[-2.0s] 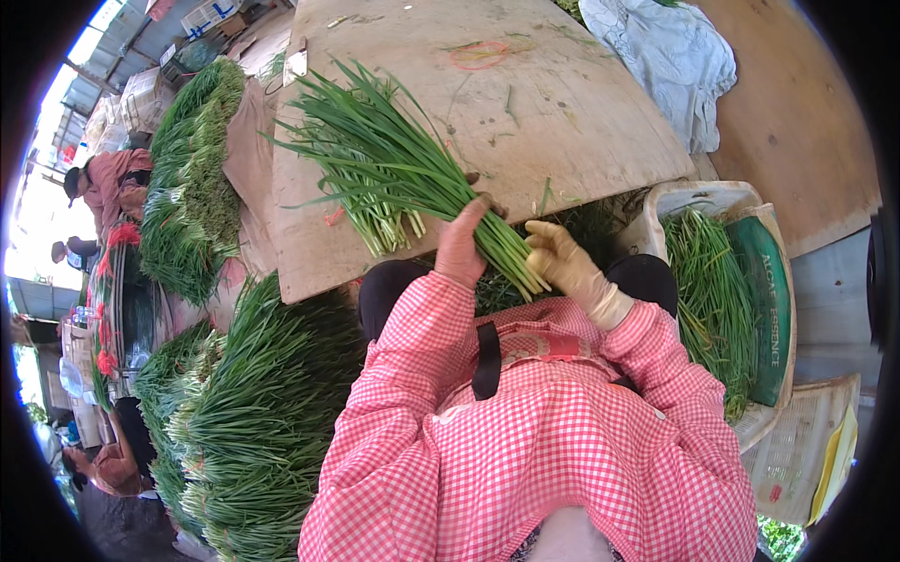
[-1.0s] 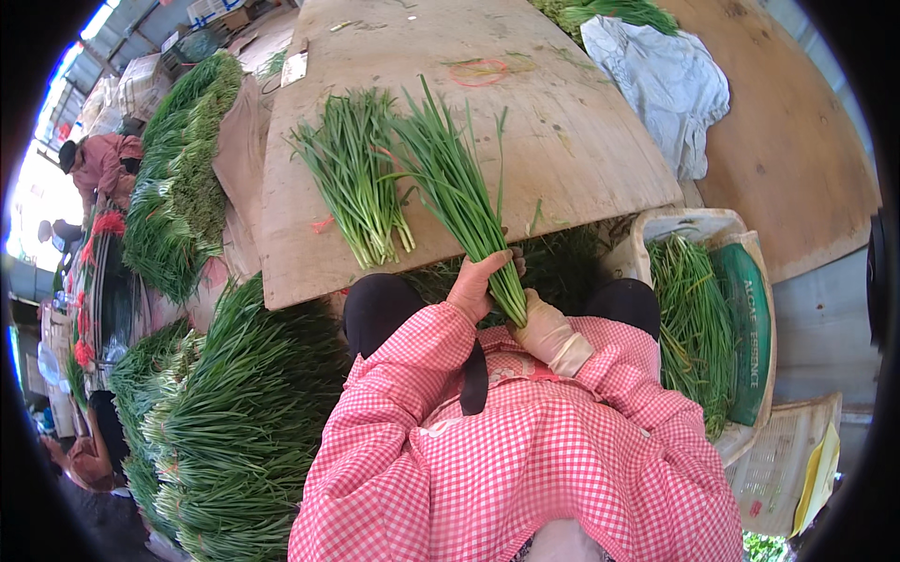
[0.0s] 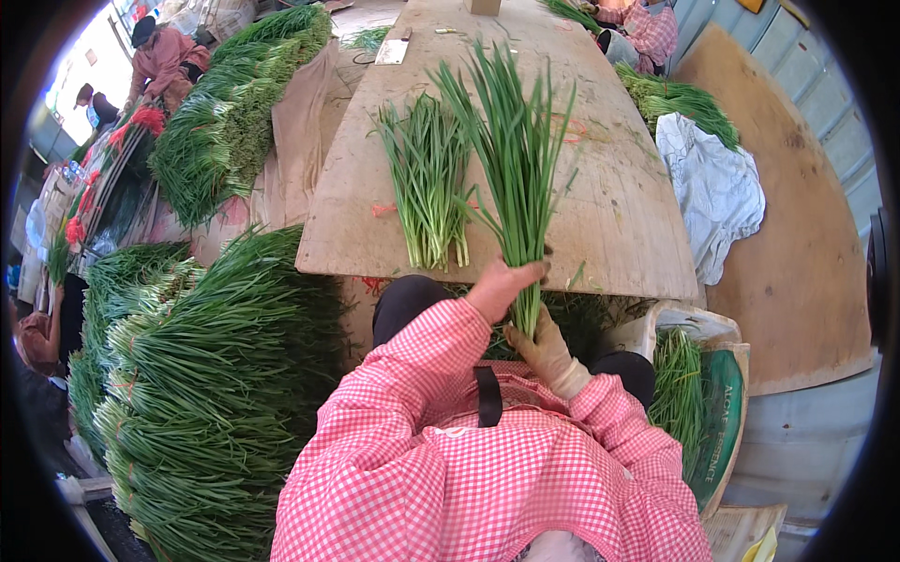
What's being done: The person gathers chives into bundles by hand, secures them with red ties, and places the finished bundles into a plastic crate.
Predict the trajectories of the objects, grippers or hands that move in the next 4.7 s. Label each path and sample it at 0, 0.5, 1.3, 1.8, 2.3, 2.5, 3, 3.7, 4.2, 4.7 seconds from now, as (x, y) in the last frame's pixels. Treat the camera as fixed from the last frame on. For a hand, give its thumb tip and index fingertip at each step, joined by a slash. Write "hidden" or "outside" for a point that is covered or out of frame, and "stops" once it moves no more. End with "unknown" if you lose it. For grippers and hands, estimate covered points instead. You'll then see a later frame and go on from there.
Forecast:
bunch of trimmed green chives: (520, 190) (466, 122) (458, 164) (458, 173) stops
bunch of chives with yellowed leaves: hidden hidden hidden hidden (624, 418) (614, 420) (622, 437) (635, 439) (632, 332) (621, 311)
left hand: (546, 269)/(543, 254) (482, 132)/(457, 112) (468, 208)/(461, 161) (515, 236)/(515, 202) (567, 304)/(586, 274) (567, 305)/(584, 273) (563, 307)/(584, 273) (580, 329)/(605, 304) (606, 302)/(618, 325) (586, 276)/(600, 296)
right hand: (507, 329)/(515, 305) (448, 210)/(458, 207) (535, 321)/(532, 308) (697, 392)/(694, 386) (613, 398)/(637, 383) (607, 397)/(626, 381) (621, 427)/(623, 412) (626, 427)/(634, 409) (594, 335)/(597, 321) (599, 363)/(607, 341)

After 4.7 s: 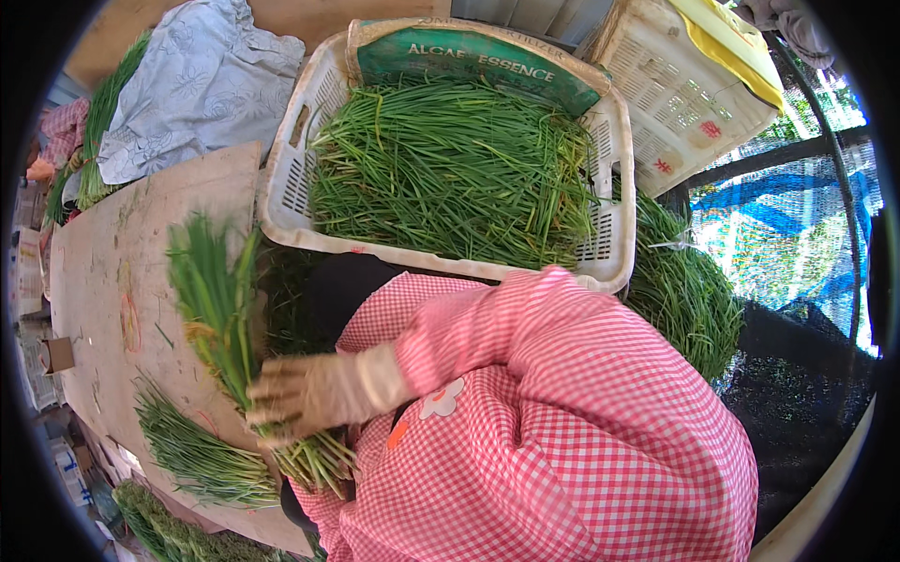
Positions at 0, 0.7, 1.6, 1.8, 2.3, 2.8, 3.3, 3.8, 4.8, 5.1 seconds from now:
bunch of chives with yellowed leaves: (250, 358) (250, 376) (252, 370) (253, 373) (253, 371) (253, 371) (256, 374) (254, 384) (225, 344) (237, 343)
small handful of loose chives: hidden (545, 175) (544, 168) (555, 165) (650, 135) (652, 170) (386, 67) (268, 366) hidden hidden
left hand: (231, 390)/(243, 380) (256, 392)/(268, 378) (253, 397)/(270, 369) (256, 401)/(273, 371) (255, 396)/(272, 369) (259, 389)/(272, 370) (248, 405)/(255, 358) (249, 397)/(256, 359) (268, 389)/(263, 346) (286, 402)/(279, 347)
right hand: (300, 424)/(272, 428) (571, 187)/(565, 169) (550, 178)/(564, 173) (573, 175)/(569, 176) (719, 123)/(708, 121) (714, 163)/(704, 166) (457, 18)/(421, 40) (317, 382)/(313, 388) (333, 322)/(297, 275) (201, 292)/(199, 313)

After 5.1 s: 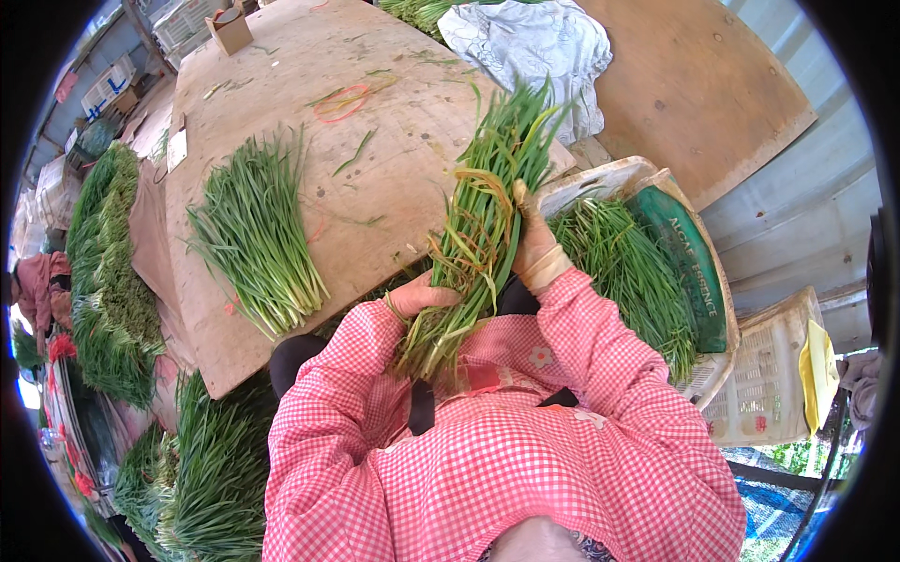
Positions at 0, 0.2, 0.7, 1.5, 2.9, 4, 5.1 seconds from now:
bunch of chives with yellowed leaves: (481, 232) (479, 235) (482, 234) (516, 219) (464, 83) (299, 270) (310, 298)
left hand: (459, 302)/(483, 269) (446, 281)/(455, 250) (417, 216)/(418, 213) (422, 345)/(424, 334) (467, 129)/(413, 32) (204, 236)/(207, 213) (221, 294)/(228, 284)
right hand: (521, 183)/(480, 183) (507, 189)/(483, 187) (509, 191)/(501, 189) (572, 148)/(553, 155) (486, 17)/(462, 17) (463, 290)/(458, 295) (534, 259)/(528, 271)

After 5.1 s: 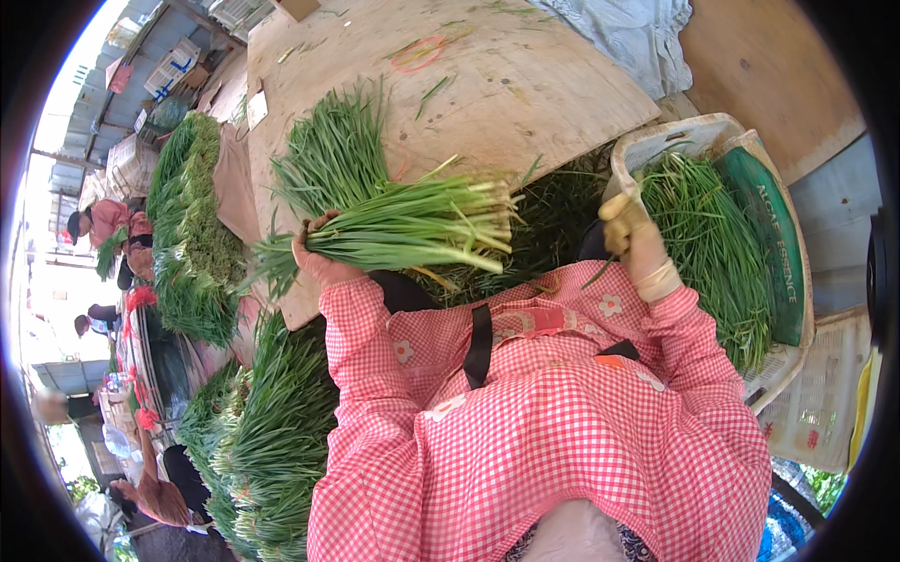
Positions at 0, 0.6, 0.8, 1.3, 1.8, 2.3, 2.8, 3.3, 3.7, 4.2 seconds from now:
bunch of chives with yellowed leaves: (391, 232) (434, 221) (412, 217) (420, 218) (419, 217) (431, 225) (400, 233) (374, 241) (393, 241) (366, 227)
left hand: (303, 228)/(311, 219) (354, 244)/(366, 233) (345, 244)/(357, 230) (341, 249)/(354, 233) (344, 249)/(356, 231) (347, 246)/(358, 235) (298, 239)/(305, 238) (270, 242)/(276, 239) (295, 227)/(300, 222) (278, 211)/(284, 203)
right hand: (614, 204)/(608, 216) (571, 156)/(558, 168) (532, 212)/(536, 234) (590, 174)/(566, 179) (514, 190)/(528, 179) (484, 233)/(484, 229) (539, 182)/(530, 189) (544, 220)/(530, 238) (490, 216)/(479, 220) (520, 226)/(508, 223)

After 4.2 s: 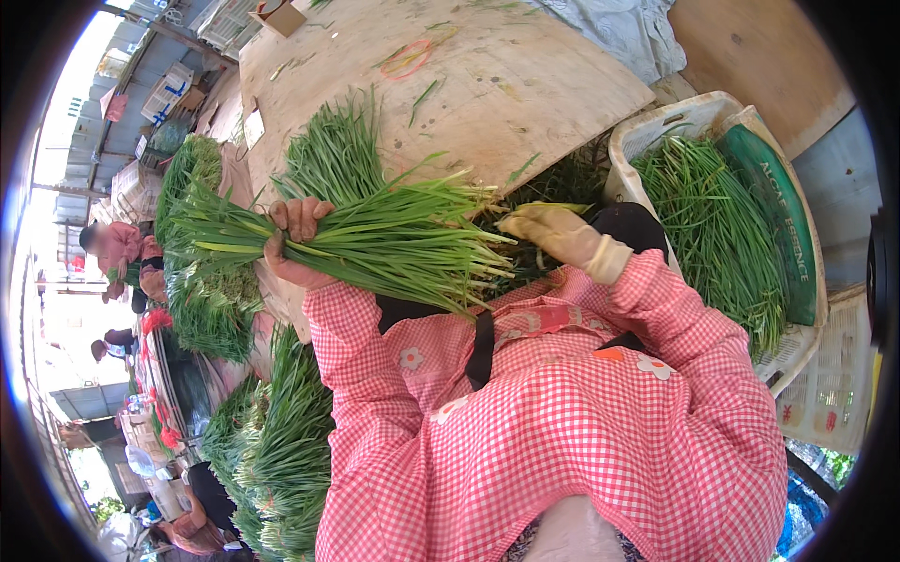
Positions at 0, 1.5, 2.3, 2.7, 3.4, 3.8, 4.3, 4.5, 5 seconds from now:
bunch of chives with yellowed leaves: (363, 242) (354, 249) (364, 248) (385, 251) (377, 243) (376, 246) (378, 249) (387, 252) (391, 238)
left hand: (275, 234)/(280, 226) (272, 234)/(279, 228) (256, 239)/(263, 235) (272, 228)/(277, 222) (301, 215)/(308, 214) (305, 216)/(317, 207) (273, 245)/(281, 248) (278, 240)/(287, 239) (299, 241)/(306, 244)
right hand: (519, 227)/(508, 224) (544, 229)/(543, 215) (544, 211)/(548, 215) (509, 260)/(484, 230) (491, 215)/(486, 204) (475, 180)/(465, 176) (581, 204)/(572, 185) (521, 247)/(497, 197) (592, 163)/(583, 176)

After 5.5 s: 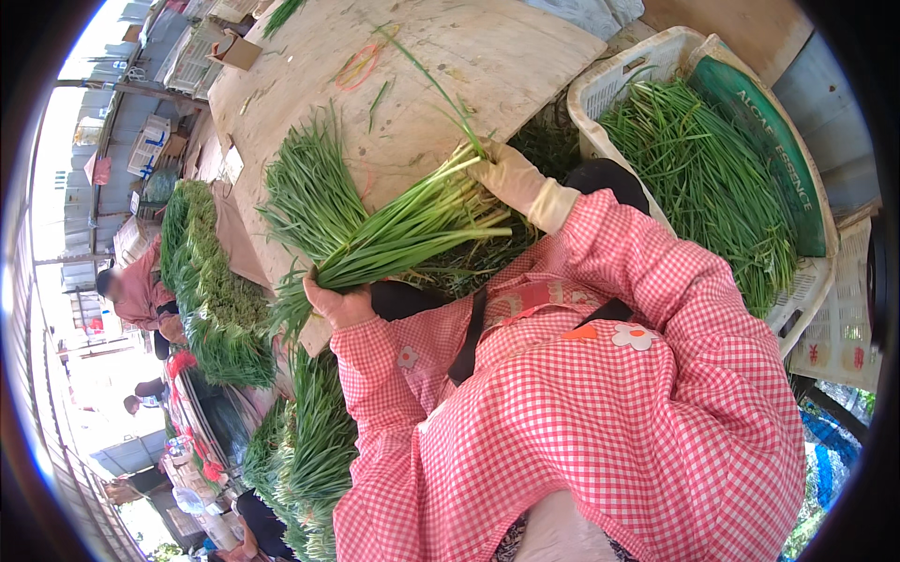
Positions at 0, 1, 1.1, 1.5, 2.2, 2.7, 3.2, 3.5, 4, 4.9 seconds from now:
bunch of chives with yellowed leaves: (391, 239) (399, 263) (399, 268) (402, 278) (399, 288) (400, 300) (365, 293) (364, 298) (373, 289) (383, 271)
left hand: (310, 268)/(324, 255) (327, 296)/(336, 278) (330, 296)/(339, 280) (331, 311)/(343, 306) (332, 314)/(339, 308) (333, 316)/(341, 316) (288, 322)/(296, 324) (286, 322)/(297, 327) (290, 312)/(296, 313) (305, 307)/(312, 299)
right hand: (458, 168)/(459, 158) (462, 250)/(469, 230) (452, 251)/(463, 230) (497, 167)/(493, 191) (470, 262)/(474, 248) (485, 217)/(473, 207) (539, 206)/(533, 206) (468, 249)/(482, 234) (448, 241)/(441, 240) (449, 203)/(454, 224)

